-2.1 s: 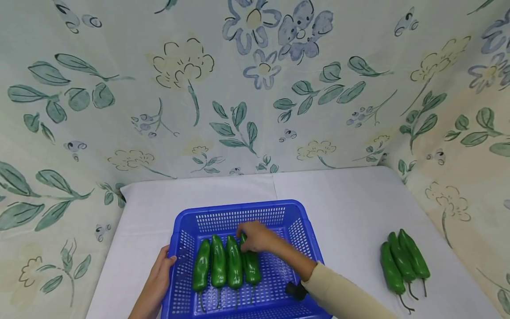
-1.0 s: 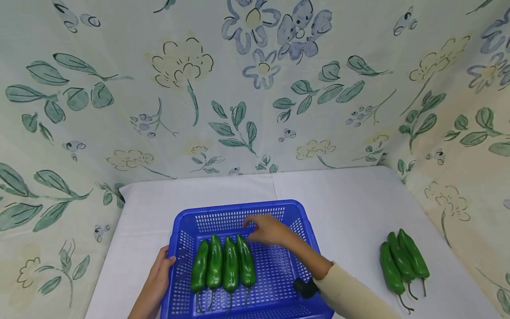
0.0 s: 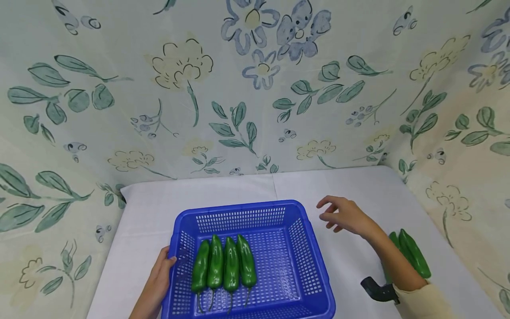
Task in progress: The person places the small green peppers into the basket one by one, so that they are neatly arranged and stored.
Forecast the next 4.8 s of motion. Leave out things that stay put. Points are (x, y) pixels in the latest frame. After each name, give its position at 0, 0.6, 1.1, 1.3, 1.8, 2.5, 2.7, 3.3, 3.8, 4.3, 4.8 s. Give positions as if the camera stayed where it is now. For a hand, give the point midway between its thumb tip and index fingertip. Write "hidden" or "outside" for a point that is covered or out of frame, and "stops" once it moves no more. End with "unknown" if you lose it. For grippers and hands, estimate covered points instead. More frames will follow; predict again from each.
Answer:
small green pepper: (386, 270) (386, 270) (392, 269) (391, 269) (387, 268) (380, 259) (377, 253) (350, 231) (320, 224) (289, 232) (271, 248)
right hand: (323, 214) (380, 230) (392, 247) (389, 248) (384, 249) (377, 240) (372, 233) (343, 213) (313, 205) (280, 214) (260, 233)

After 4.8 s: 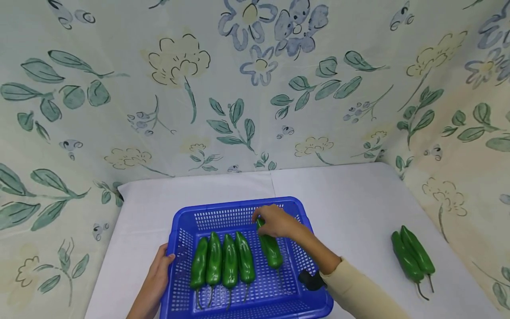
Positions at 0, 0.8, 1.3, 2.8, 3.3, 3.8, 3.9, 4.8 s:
small green pepper: (269, 245) (257, 255) stops
small green pepper: (406, 258) (406, 258) (406, 258) (406, 258) (414, 255) (408, 254) (408, 254) (394, 239)
right hand: (258, 230) (249, 238) (246, 233) (396, 220) (405, 233) (398, 238) (398, 238) (384, 224)

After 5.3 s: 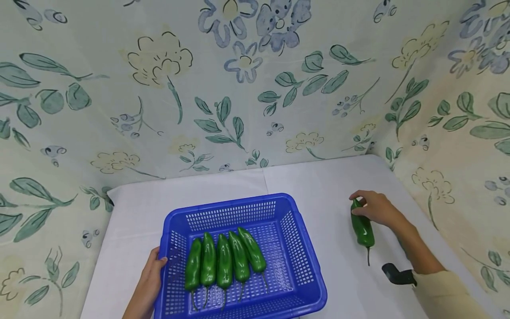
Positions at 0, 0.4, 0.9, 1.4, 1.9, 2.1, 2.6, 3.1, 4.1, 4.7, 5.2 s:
small green pepper: (362, 224) (343, 216) (315, 212) (288, 221) (273, 236) (270, 240) (264, 249) stops
right hand: (357, 208) (336, 198) (308, 194) (277, 205) (260, 222) (259, 227) (253, 235) (252, 230) (331, 194) (400, 211) (408, 222)

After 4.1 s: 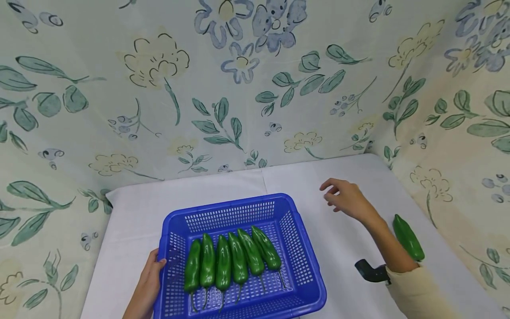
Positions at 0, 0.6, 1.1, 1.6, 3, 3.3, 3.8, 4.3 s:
small green pepper: (408, 238) (408, 238) (407, 238) (405, 238) (353, 213) (330, 209) (298, 214) (278, 232)
right hand: (329, 194) (399, 209) (407, 220) (405, 222) (349, 196) (327, 192) (292, 196) (269, 217)

